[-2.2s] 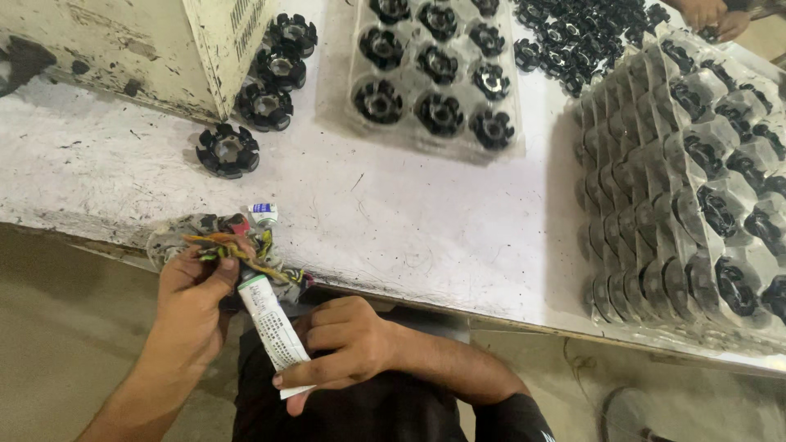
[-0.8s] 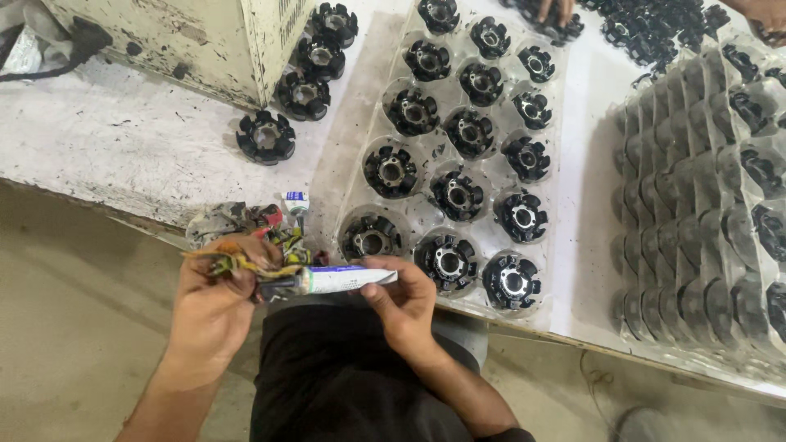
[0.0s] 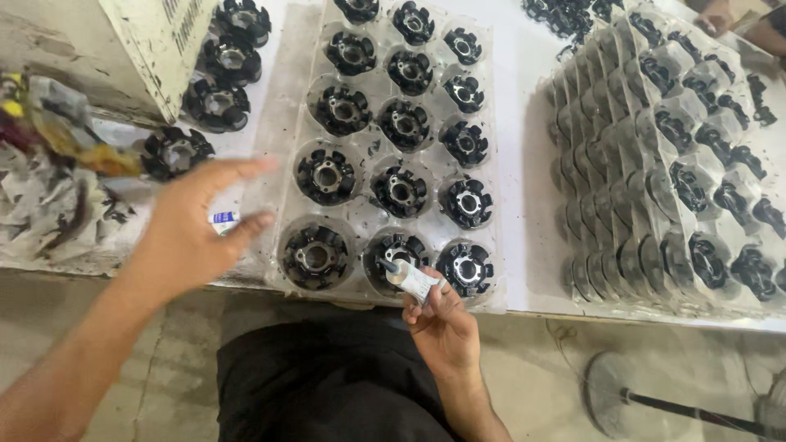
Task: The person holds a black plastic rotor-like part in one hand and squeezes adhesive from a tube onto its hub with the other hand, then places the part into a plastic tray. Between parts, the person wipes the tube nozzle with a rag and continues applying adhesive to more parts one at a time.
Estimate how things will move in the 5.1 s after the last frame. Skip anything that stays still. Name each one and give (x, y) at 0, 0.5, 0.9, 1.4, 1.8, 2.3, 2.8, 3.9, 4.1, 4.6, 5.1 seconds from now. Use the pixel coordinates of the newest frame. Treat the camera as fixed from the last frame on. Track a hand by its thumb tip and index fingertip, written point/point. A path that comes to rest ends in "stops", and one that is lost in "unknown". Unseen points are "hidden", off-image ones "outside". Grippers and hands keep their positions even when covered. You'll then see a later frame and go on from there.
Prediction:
white and blue adhesive tube: (413, 280) (428, 282) (442, 269) (393, 288) (389, 256) (450, 217) (438, 223) (427, 230) (429, 234) (431, 231) (427, 237)
stained multicolored rag: (59, 129) (116, 143) stops
black rotor-like part: (314, 257) (317, 257) (318, 252) (289, 194) (271, 181) (337, 100) (387, 115) (378, 122) (377, 120) (357, 131) (354, 151)
left hand: (271, 222)/(263, 174) (330, 299)/(313, 256) (318, 287)/(304, 254) (310, 230)/(238, 175) (278, 229)/(215, 177) (276, 122)/(313, 81) (347, 135)/(376, 114) (351, 148)/(376, 129) (348, 147)/(373, 128) (299, 150)/(332, 125) (302, 164)/(338, 145)
right hand: (440, 288)/(424, 272) (451, 297)/(439, 275) (459, 289)/(459, 264) (402, 308)/(420, 313) (394, 280)/(410, 284) (465, 241)/(481, 227) (454, 243)/(476, 235) (445, 245)/(462, 243) (445, 247)/(462, 244) (450, 245)/(466, 244) (444, 248)/(462, 252)

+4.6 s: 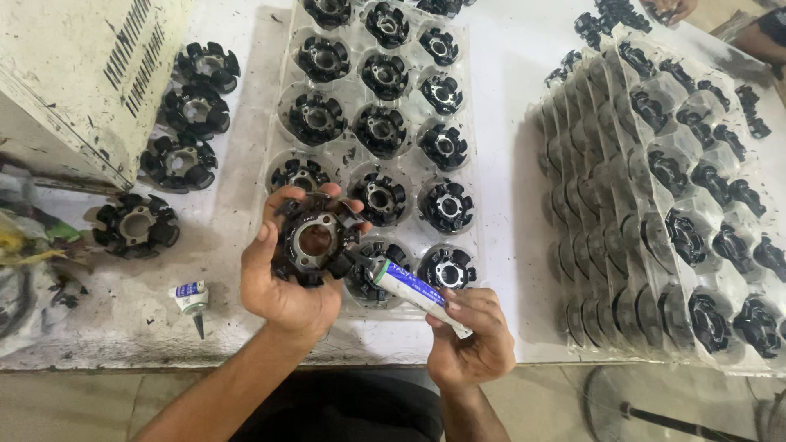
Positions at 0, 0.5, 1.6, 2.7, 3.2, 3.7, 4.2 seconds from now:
white and blue adhesive tube: (415, 292) (411, 299) (456, 287) (453, 238) (428, 276) (429, 292) (432, 289)
black rotor-like part: (316, 239) (317, 248) (296, 232) (288, 278) stops
black rotor-like part: (300, 183) (300, 183) (300, 183) (308, 190) (350, 218) (351, 240) (351, 235)
left hand: (264, 229)/(301, 194) (271, 235)/(311, 208) (278, 202)/(291, 199) (273, 203)/(287, 147) (320, 208)/(353, 176) (321, 253)/(357, 211) (322, 230)/(360, 198)
right hand: (436, 306)/(452, 309) (430, 310)/(448, 317) (476, 306)/(496, 298) (469, 261)/(474, 243) (442, 292)/(465, 289) (441, 302)/(463, 309) (445, 296)/(464, 307)

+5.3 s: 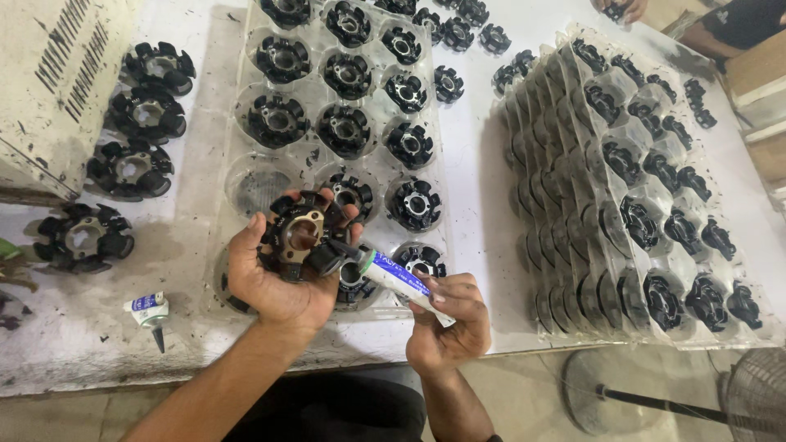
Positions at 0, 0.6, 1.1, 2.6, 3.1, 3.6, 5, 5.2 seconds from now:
white and blue adhesive tube: (400, 282) (398, 273) (447, 260) (421, 271) (408, 266) (403, 262) (404, 267) (404, 268)
black rotor-like part: (302, 235) (293, 222) (270, 195) (261, 188) stops
black rotor-like part: (348, 199) (348, 199) (348, 199) (350, 217) (351, 207) (342, 199) (323, 210) (323, 210)
left hand: (253, 216)/(295, 195) (240, 195)/(284, 183) (288, 187)/(289, 181) (307, 200)/(352, 182) (320, 190)/(356, 172) (304, 173)/(344, 163) (277, 193)/(311, 180) (276, 190)/(313, 180)
right hand: (413, 293)/(435, 301) (415, 285)/(433, 290) (467, 280)/(485, 271) (430, 285)/(457, 291) (418, 277)/(438, 285) (414, 271)/(431, 283) (412, 277)/(437, 290) (413, 278)/(437, 291)

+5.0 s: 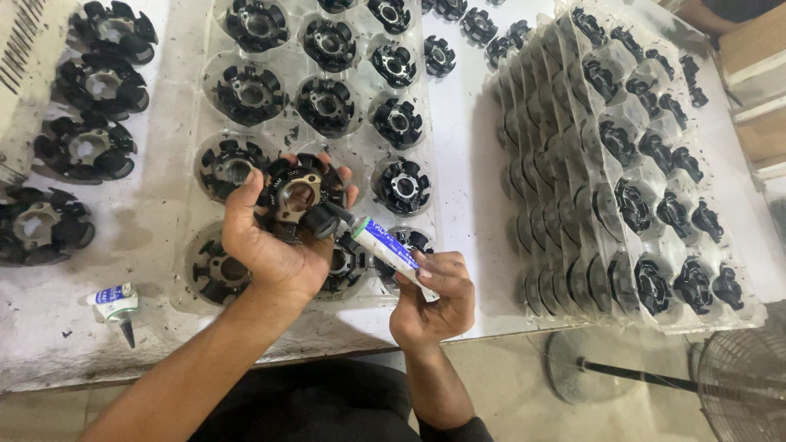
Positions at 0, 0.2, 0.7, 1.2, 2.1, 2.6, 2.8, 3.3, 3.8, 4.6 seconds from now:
white and blue adhesive tube: (391, 253) (391, 254) (427, 240) (444, 241) (391, 224) (393, 252) stops
black rotor-like part: (298, 196) (299, 197) (330, 167) (342, 180) stops
black rotor-like part: (339, 263) (339, 263) (339, 263) (337, 259) (308, 156) (327, 193) (327, 190) (328, 194) (312, 188) (309, 197)
left hand: (251, 175)/(289, 161) (249, 172)/(291, 160) (315, 133)/(329, 134) (349, 286)/(324, 262) (268, 125)/(308, 100) (300, 174)/(333, 150) (300, 178)/(332, 151) (302, 176)/(335, 153) (267, 165)/(306, 141) (263, 171)/(300, 165)
right hand: (399, 263)/(425, 277) (400, 264)/(425, 278) (436, 259)/(463, 259) (459, 261)/(482, 256) (402, 241)/(425, 236) (399, 265)/(426, 273) (395, 268)/(418, 278) stops

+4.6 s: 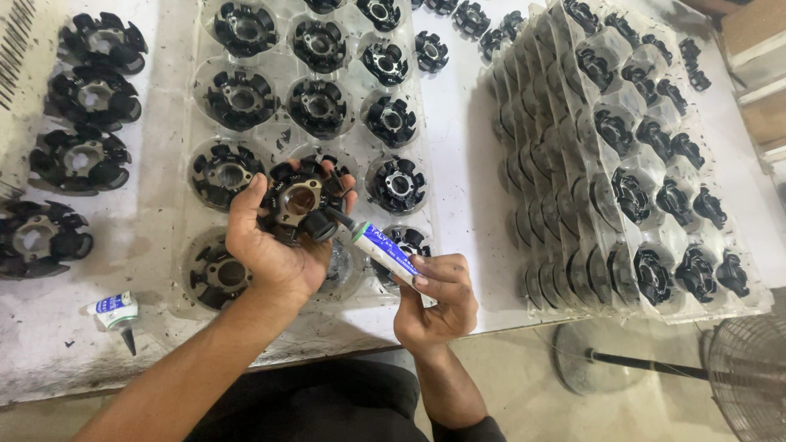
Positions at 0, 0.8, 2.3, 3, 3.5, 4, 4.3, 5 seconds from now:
white and blue adhesive tube: (389, 255) (428, 264) (437, 276) (405, 305) stops
black rotor-like part: (301, 200) (322, 216) (335, 265) stops
black rotor-like part: (400, 254) (400, 254) (339, 216) (332, 247) (341, 250) (329, 244) (326, 244) (321, 245)
left hand: (255, 176)/(292, 168) (298, 179)/(330, 182) (302, 249)/(324, 173) (314, 270)/(338, 218) (314, 255)/(344, 220) (284, 235)/(320, 206) (276, 227)/(315, 200) (269, 224)/(311, 209)
right hand: (397, 267)/(420, 280) (435, 281)/(466, 286) (451, 296)/(472, 287) (415, 316)/(443, 332) (421, 313)/(439, 327) (425, 309)/(443, 322) (424, 308)/(447, 323) (418, 311)/(438, 325)

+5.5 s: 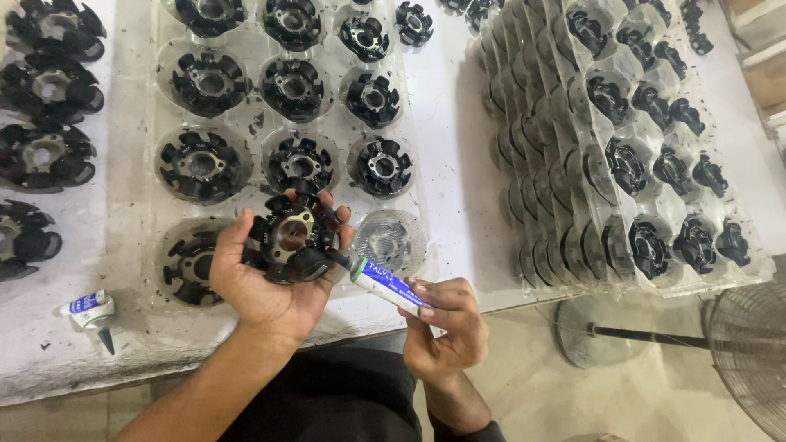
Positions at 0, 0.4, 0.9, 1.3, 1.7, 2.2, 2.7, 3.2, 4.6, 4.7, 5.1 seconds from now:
white and blue adhesive tube: (391, 289) (487, 277) (499, 279) (488, 245) (442, 242) (375, 308) (374, 305) (372, 303) stops
black rotor-like part: (293, 236) (361, 220) (388, 247) stops
black rotor-like part: (383, 166) (383, 166) (383, 166) (386, 173) (342, 250) (275, 267) (259, 267) (256, 265) (258, 259) stops
left hand: (241, 210)/(292, 196) (346, 177)/(366, 182) (400, 208)/(394, 191) (413, 193)/(377, 173) (322, 284)/(318, 203) (254, 268)/(280, 223) (260, 274)/(283, 232) (267, 266)/(284, 225) (213, 256)/(253, 219) (212, 253)/(254, 218) (217, 248)/(261, 220)
right hand: (410, 298)/(428, 310) (499, 300)/(527, 298) (518, 302)/(538, 296) (507, 267)/(517, 255) (458, 259)/(465, 247) (391, 315)/(418, 319) (384, 313)/(409, 323) (387, 308)/(407, 320) stops

